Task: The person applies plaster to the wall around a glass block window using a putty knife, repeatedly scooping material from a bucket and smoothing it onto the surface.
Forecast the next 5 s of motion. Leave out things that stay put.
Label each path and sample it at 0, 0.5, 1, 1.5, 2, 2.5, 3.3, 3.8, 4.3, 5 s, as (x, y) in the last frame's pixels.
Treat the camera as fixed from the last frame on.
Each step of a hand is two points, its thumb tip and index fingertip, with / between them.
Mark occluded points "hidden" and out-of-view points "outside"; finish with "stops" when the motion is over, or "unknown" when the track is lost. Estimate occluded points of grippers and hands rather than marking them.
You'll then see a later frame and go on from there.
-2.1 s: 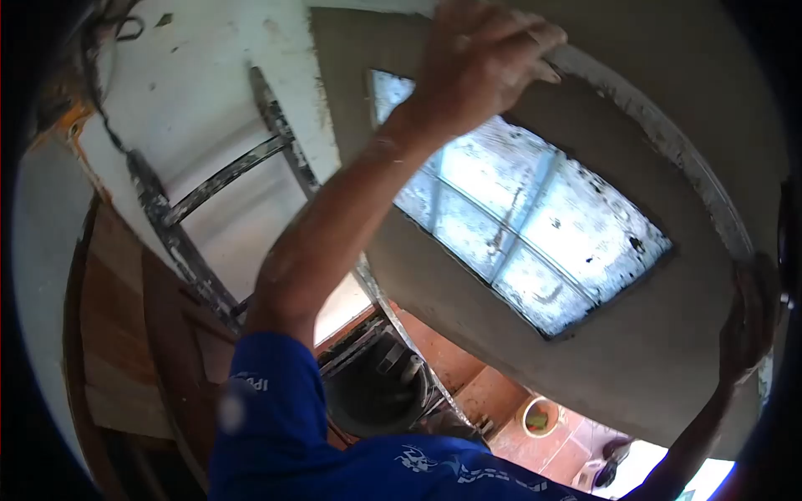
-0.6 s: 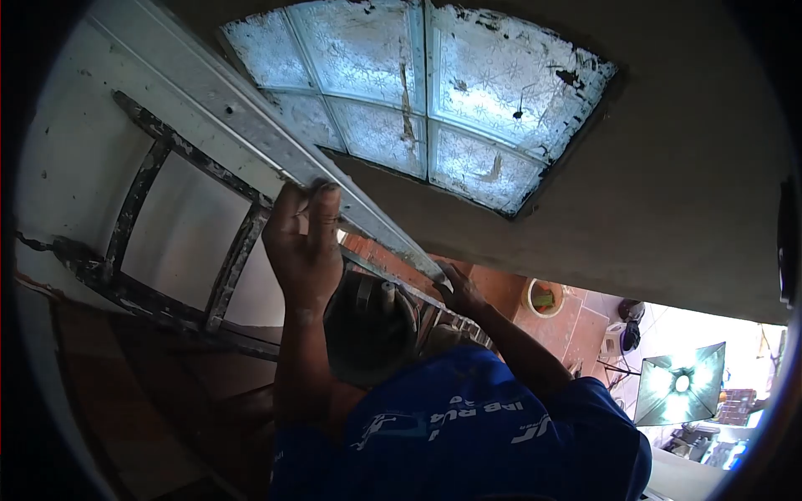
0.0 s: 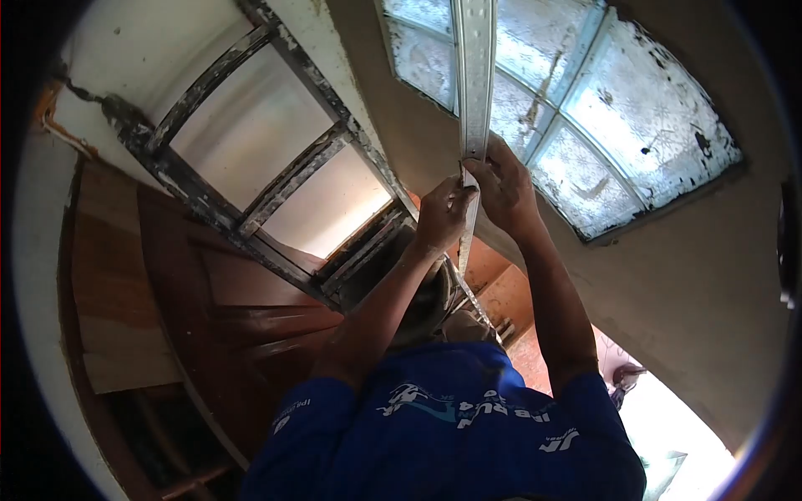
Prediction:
long aluminum straightedge: (474, 157) (424, 182) (395, 183) (372, 185) (366, 178) (366, 178) hidden hidden hidden hidden
putty knife: hidden hidden (395, 283) (395, 283) (400, 293) (402, 291) (460, 282) (455, 288) (468, 276) (483, 284)
left hand: (472, 189)/(470, 180) (278, 156)/(271, 160) (281, 152)/(279, 174) stops
right hand: (471, 167)/(474, 139) (416, 161)/(417, 149) (374, 123)/(369, 117) (356, 118)/(352, 123) (402, 297)/(403, 296) (403, 309)/(400, 303) (476, 287)/(472, 277) (475, 290)/(467, 288) (493, 283)/(486, 284) (492, 283)/(496, 294)

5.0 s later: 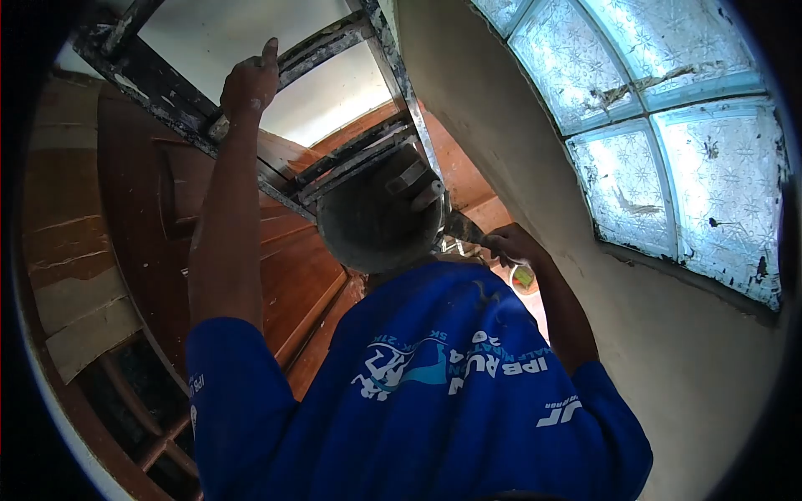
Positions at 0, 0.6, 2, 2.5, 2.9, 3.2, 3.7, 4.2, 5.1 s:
putty knife: (477, 235) (471, 186) (343, 99) (549, 182) (733, 351) hidden hidden hidden hidden
left hand: (275, 42)/(261, 64) (274, 46)/(261, 60) (263, 52)/(264, 58) (262, 56)/(262, 54) (264, 53)/(265, 55) stops
right hand: (488, 238)/(488, 250) (493, 208)/(473, 206) (366, 142)/(359, 104) (541, 248)/(546, 202) (705, 392)/(734, 387) unknown

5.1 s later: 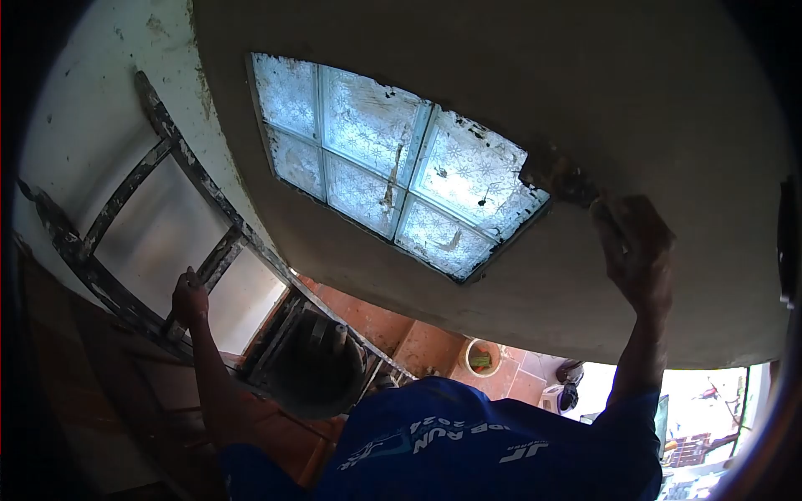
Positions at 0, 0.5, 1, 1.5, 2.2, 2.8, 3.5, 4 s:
putty knife: (576, 188) (554, 168) (522, 136) (502, 96) (439, 109) (419, 47) (379, 74) (360, 35)
right hand: (606, 215)/(609, 196) (584, 201)/(585, 181) (556, 165)/(557, 143) (536, 137)/(540, 116) (472, 134)/(472, 113) (452, 80)/(456, 63) (410, 85)/(414, 69) (388, 65)/(388, 48)

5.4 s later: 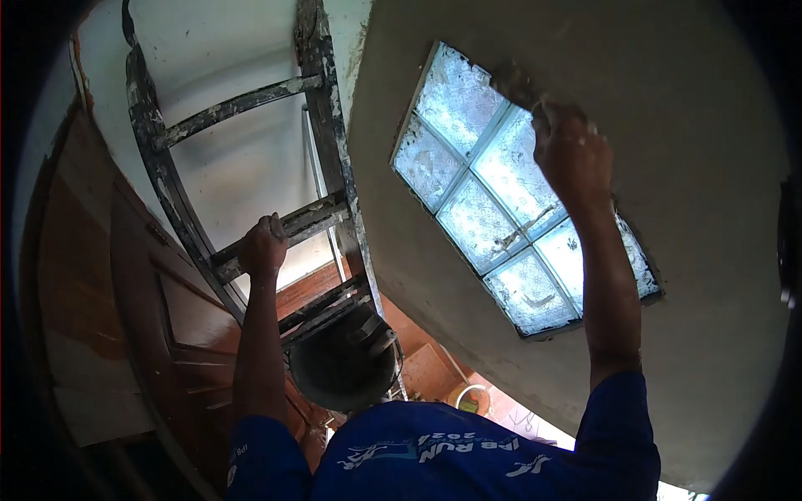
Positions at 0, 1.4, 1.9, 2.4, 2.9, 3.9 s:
putty knife: (526, 96) (486, 33) outside (464, 52) (453, 16) (451, 17)
right hand: (551, 117)/(548, 98) (498, 65)/(498, 61) (484, 25)/outside (489, 62)/(478, 50) (484, 10)/(473, 3) (471, 2)/outside

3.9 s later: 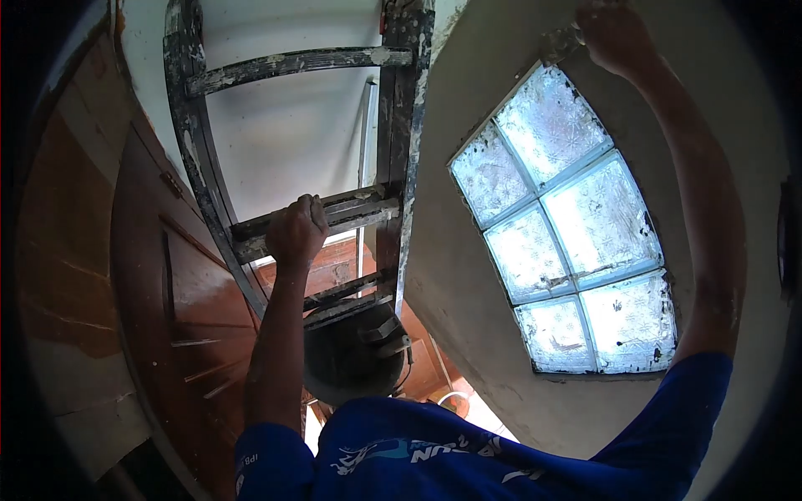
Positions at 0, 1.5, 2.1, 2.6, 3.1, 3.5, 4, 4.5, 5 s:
putty knife: (570, 39) (549, 34) (553, 63) (529, 54) (509, 70) (493, 85) (478, 111) (478, 128) (457, 142)
right hand: (597, 32)/(596, 26) (576, 39)/(575, 32) (570, 59)/(576, 58) (553, 57)/(550, 51) (531, 64)/(528, 64) (513, 82)/(508, 77) (484, 103)/(484, 101) (487, 115)/(482, 111) (462, 134)/(462, 131)

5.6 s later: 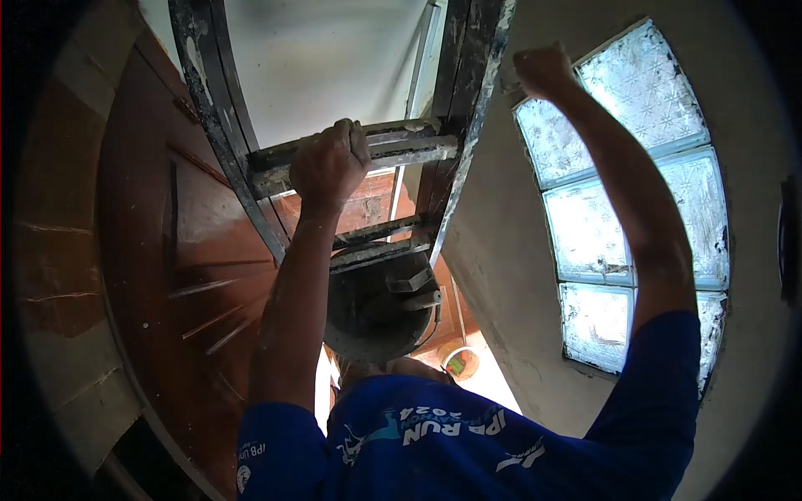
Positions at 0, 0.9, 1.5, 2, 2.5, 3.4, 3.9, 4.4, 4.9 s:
putty knife: (518, 84) (518, 96) (520, 108) (591, 280) (642, 445) outside (696, 483) (729, 425) (727, 416)
right hand: (527, 70)/(522, 67) (529, 87)/(523, 80) (522, 137)/(532, 125) (581, 317)/(577, 299) (628, 463)/(643, 445) outside/(668, 485) (691, 488)/(701, 471) (720, 430)/(727, 420) (718, 421)/(726, 410)

